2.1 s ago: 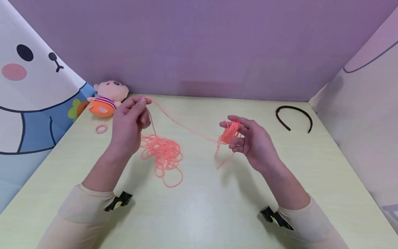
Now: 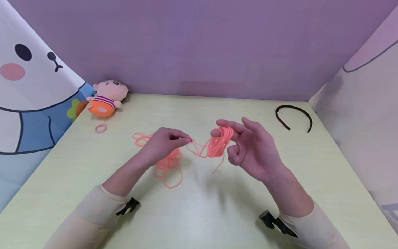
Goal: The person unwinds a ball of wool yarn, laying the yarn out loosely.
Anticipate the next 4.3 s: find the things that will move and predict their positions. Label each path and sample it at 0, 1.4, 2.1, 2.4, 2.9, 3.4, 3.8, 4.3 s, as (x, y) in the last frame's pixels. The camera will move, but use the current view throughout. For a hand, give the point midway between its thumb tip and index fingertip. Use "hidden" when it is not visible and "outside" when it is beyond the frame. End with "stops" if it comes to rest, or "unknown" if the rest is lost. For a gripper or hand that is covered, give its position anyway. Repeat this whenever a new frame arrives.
coral pink wool yarn: (219, 142) (232, 130) (232, 135) (228, 137) (223, 140) (227, 133) (225, 134) (223, 137)
left hand: (190, 141) (155, 103) (164, 128) (178, 142) (207, 159) (207, 171) (203, 172) (203, 167)
right hand: (229, 121) (237, 115) (236, 118) (230, 121) (226, 123) (238, 115) (244, 113) (245, 114)

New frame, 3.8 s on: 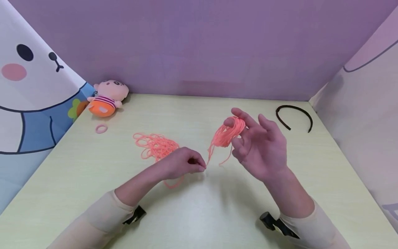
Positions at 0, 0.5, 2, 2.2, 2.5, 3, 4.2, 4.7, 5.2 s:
coral pink wool yarn: (226, 134) (223, 137) (224, 142) (226, 137) (227, 136) (225, 139) (225, 135) (226, 134) (222, 137)
left hand: (203, 171) (204, 167) (142, 97) (133, 95) (135, 96) (185, 132) (204, 172) (207, 174) (206, 167)
right hand: (245, 113) (246, 114) (224, 126) (228, 123) (229, 122) (226, 125) (238, 116) stops

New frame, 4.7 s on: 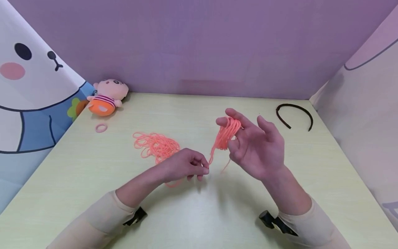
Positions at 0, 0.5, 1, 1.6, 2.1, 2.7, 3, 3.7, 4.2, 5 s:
coral pink wool yarn: (226, 133) (222, 137) (224, 135) (219, 141) (222, 136) (220, 144) (221, 143) (219, 150) (227, 138) (230, 133)
left hand: (207, 173) (206, 166) (207, 171) (205, 161) (191, 139) (186, 139) (184, 137) (152, 103) (140, 94) (137, 97)
right hand: (241, 114) (240, 117) (239, 115) (235, 120) (234, 116) (241, 121) (248, 123) (215, 137) (224, 124) (235, 117)

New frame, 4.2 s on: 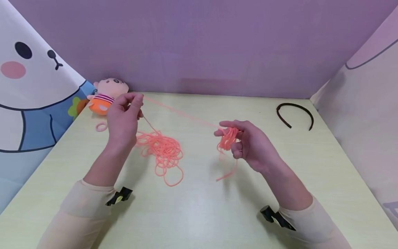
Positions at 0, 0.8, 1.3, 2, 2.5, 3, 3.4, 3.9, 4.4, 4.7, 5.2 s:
coral pink wool yarn: (228, 138) (231, 132) (225, 135) (226, 135) (227, 136) (227, 139) (232, 134) (232, 129) (224, 138) (222, 140) (227, 136)
left hand: (140, 94) (138, 96) (190, 141) (192, 153) (178, 142) (156, 112) (137, 96) (129, 94) (168, 117) (198, 143) (203, 159)
right hand: (225, 124) (235, 117) (232, 119) (236, 117) (233, 119) (229, 123) (232, 120) (237, 116) (228, 122) (227, 123) (235, 120)

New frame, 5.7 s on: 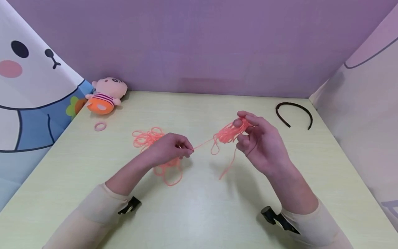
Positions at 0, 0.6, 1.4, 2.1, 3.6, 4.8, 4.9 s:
coral pink wool yarn: (230, 132) (230, 135) (238, 124) (228, 131) (219, 148) (235, 127) (232, 128)
left hand: (190, 153) (162, 113) (127, 91) (176, 123) (165, 119) (158, 117) (166, 125)
right hand: (241, 116) (237, 119) (245, 114) (239, 117) (222, 133) (245, 112) (242, 114)

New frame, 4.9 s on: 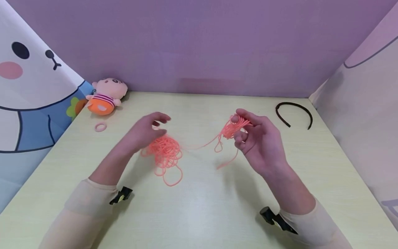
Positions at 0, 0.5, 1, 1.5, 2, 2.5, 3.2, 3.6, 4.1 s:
coral pink wool yarn: (233, 128) (227, 132) (224, 134) (230, 129) (224, 132) (225, 144) (230, 130) (226, 137) (222, 145)
left hand: (167, 125) (201, 145) (204, 150) (195, 154) (179, 141) (160, 117) (149, 107) (151, 106) (147, 102)
right hand: (242, 114) (235, 117) (231, 119) (241, 113) (237, 117) (226, 131) (232, 119) (222, 130) (216, 136)

